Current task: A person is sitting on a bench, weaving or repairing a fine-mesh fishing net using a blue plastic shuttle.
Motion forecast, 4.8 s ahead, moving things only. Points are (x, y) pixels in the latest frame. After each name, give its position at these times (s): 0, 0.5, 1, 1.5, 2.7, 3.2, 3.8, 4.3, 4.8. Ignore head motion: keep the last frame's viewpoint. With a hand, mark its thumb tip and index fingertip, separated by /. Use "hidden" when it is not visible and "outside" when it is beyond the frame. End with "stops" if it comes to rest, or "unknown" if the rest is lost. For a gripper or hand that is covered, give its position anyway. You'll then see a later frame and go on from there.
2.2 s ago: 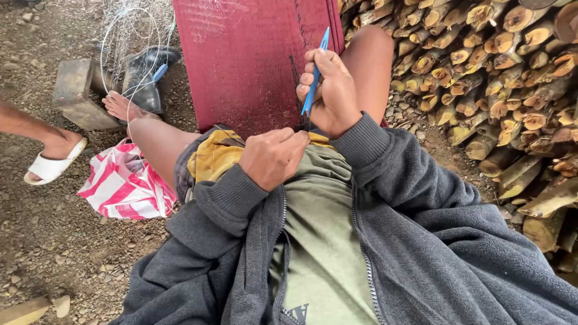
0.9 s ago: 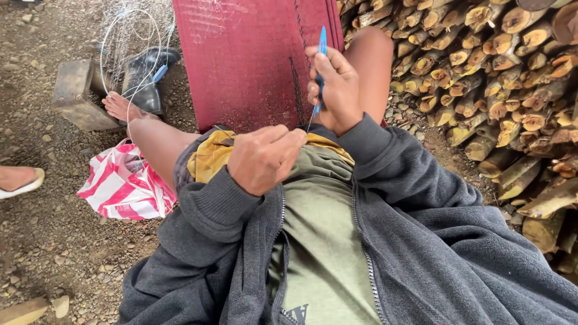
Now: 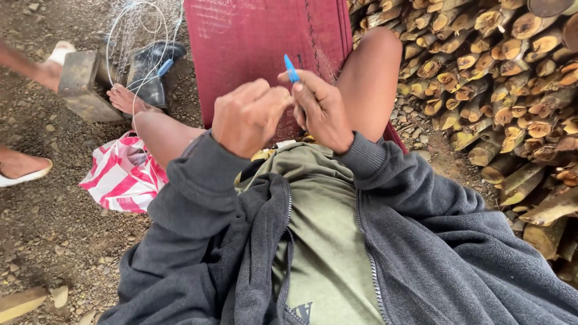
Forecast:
blue plastic netting shuttle: (298, 88) (288, 100) (325, 78) (301, 89) (323, 77) (294, 83) (289, 89) (326, 73) (329, 70)
thin dark netting thread: hidden hidden (314, 123) (287, 101) (312, 126) hidden hidden hidden (308, 119)
left hand: (288, 95)/(286, 98) (273, 82)/(266, 94) (310, 128)/(311, 132) (271, 89)/(272, 91) (311, 140)/(315, 138) (286, 87)/(278, 97) (263, 73)/(250, 92) (309, 126)/(312, 128) (296, 120)/(297, 122)
right hand: (298, 84)/(283, 77) (280, 97)/(279, 109) (332, 51)/(320, 64) (298, 76)/(282, 87) (324, 57)/(322, 63) (289, 80)/(288, 94) (285, 91)/(282, 104) (334, 49)/(319, 63) (331, 46)/(308, 50)

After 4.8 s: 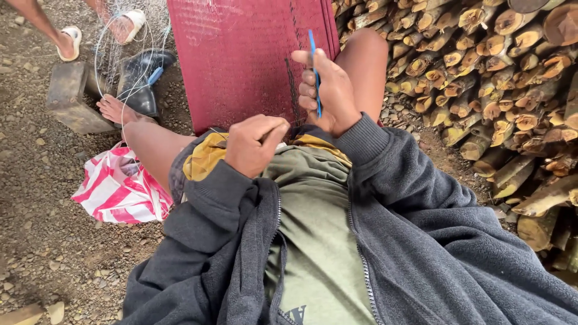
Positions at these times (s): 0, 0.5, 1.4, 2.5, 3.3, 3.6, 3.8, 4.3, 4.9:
blue plastic netting shuttle: (316, 74) (278, 97) (313, 79) (285, 83) (277, 96) (271, 103) (280, 84) (313, 74) (275, 101)
thin dark netting thread: (298, 123) (302, 125) (308, 128) (264, 87) (262, 89) (261, 90) (261, 90) hidden hidden
left hand: (285, 125)/(287, 127) (252, 78)/(248, 85) (304, 140)/(305, 137) (252, 90)/(250, 96) (257, 83)/(257, 88) (255, 82)/(251, 91) (253, 93)/(252, 97) (303, 137)/(300, 141) (265, 89)/(255, 100)
right hand: (317, 51)/(294, 55) (276, 92)/(267, 108) (313, 57)/(312, 69) (284, 79)/(274, 93) (278, 88)/(264, 104) (271, 98)/(266, 119) (284, 76)/(268, 94) (313, 56)/(311, 71) (273, 100)/(273, 113)

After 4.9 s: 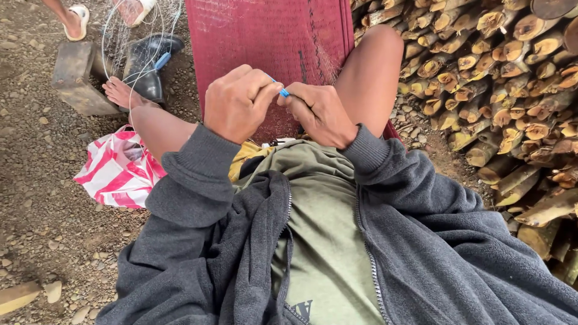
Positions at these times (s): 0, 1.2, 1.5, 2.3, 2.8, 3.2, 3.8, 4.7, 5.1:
blue plastic netting shuttle: (289, 96) (287, 91) (286, 100) (336, 68) (289, 86) (291, 98) (329, 75) (283, 100) (317, 77)
left hand: (280, 83)/(268, 93) (281, 90)/(276, 97) (276, 87)/(269, 96) (320, 140)/(320, 134) (285, 85)/(278, 88) (260, 70)/(254, 85) (310, 131)/(313, 132) (266, 75)/(264, 85) (288, 117)/(294, 126)
right hand: (287, 94)/(286, 108) (285, 84)/(292, 115) (288, 93)/(289, 121) (340, 45)/(335, 66) (289, 85)/(283, 102) (285, 88)/(274, 105) (334, 47)/(317, 63) (279, 93)/(291, 123) (317, 54)/(308, 72)

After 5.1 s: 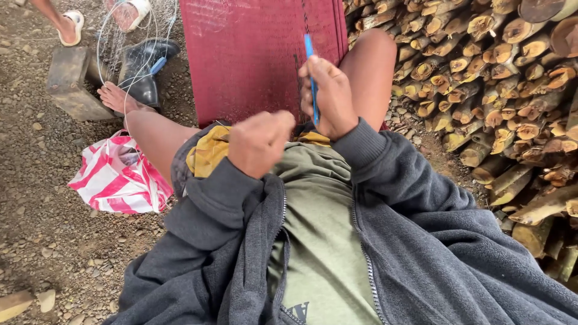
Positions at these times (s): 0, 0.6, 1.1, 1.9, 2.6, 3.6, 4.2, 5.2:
blue plastic netting shuttle: (312, 79) (299, 78) (278, 102) (307, 87) (276, 103) (287, 96) (297, 75) (287, 95)
thin dark netting thread: hidden hidden hidden (295, 120) hidden (260, 100) (303, 104) hidden
left hand: (284, 119)/(290, 128) (296, 122)/(289, 129) (265, 85)/(258, 95) (284, 116)/(281, 122) (262, 81)/(254, 92) (240, 92)/(244, 96) (294, 128)/(298, 99) (268, 76)/(266, 84)
right hand: (312, 56)/(303, 75) (299, 74)/(287, 76) (278, 101)/(276, 113) (301, 70)/(287, 64) (280, 100)/(271, 117) (290, 94)/(283, 110) (297, 77)/(289, 98) (291, 92)/(284, 115)

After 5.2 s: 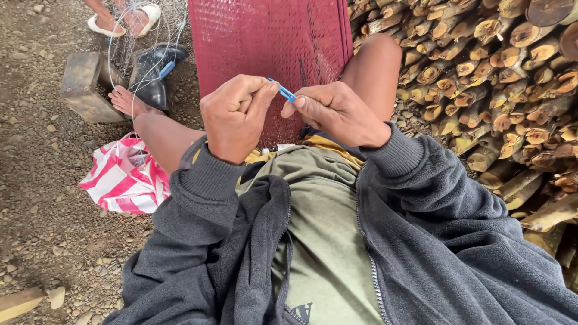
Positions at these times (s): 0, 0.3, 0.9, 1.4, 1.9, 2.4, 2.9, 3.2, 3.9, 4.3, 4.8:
blue plastic netting shuttle: (292, 97) (319, 73) (333, 75) (292, 91) (290, 99) (329, 79) (299, 83) (289, 91) (324, 84) (315, 74) (287, 95)
thin dark netting thread: hidden hidden (324, 131) (322, 129) (320, 128) (318, 126) (298, 104) (305, 112) (322, 128) hidden hidden
left hand: (273, 79)/(271, 87) (302, 116)/(307, 113) (319, 148)/(325, 139) (289, 93)/(282, 94) (269, 86)/(269, 93) (314, 135)/(317, 134) (289, 96)/(289, 97) (283, 80)/(276, 88) (318, 138)/(321, 133) (307, 127)/(311, 131) (279, 80)/(275, 86)
right hand: (296, 95)/(288, 117) (314, 59)/(298, 70) (332, 52)/(329, 66) (296, 95)/(287, 110) (286, 99)/(289, 113) (336, 56)/(324, 73) (302, 80)/(285, 79) (293, 85)/(286, 106) (322, 62)/(324, 76) (315, 68)/(314, 80) (293, 94)/(286, 104)

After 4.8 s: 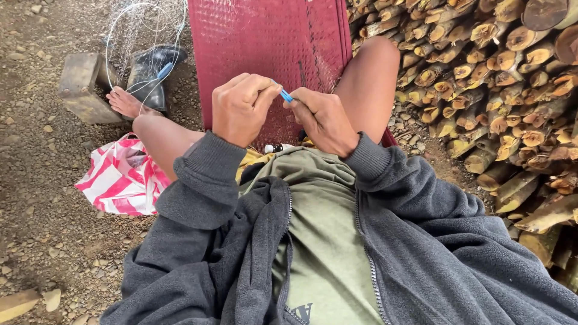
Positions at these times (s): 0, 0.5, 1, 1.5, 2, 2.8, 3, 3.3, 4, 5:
blue plastic netting shuttle: (289, 98) (323, 80) (315, 90) (288, 99) (324, 78) (338, 81) (337, 80) (297, 93) (312, 86) (295, 90)
thin dark netting thread: hidden hidden (304, 118) hidden hidden (324, 132) (320, 127) (313, 119) (295, 95) hidden
left hand: (280, 83)/(276, 89) (294, 126)/(302, 130) (290, 110)/(292, 111) (273, 80)/(270, 89) (297, 124)/(297, 130) (306, 159)/(307, 158) (315, 153)/(312, 157) (295, 96)/(289, 98) (286, 108)/(288, 111) (289, 92)/(286, 92)
right hand: (294, 97)/(288, 107) (325, 59)/(313, 74) (308, 73)/(296, 73) (292, 96)/(284, 114) (322, 63)/(308, 72) (338, 62)/(335, 68) (337, 62)/(330, 72) (300, 93)/(285, 95) (312, 74)/(298, 86) (295, 93)/(280, 87)

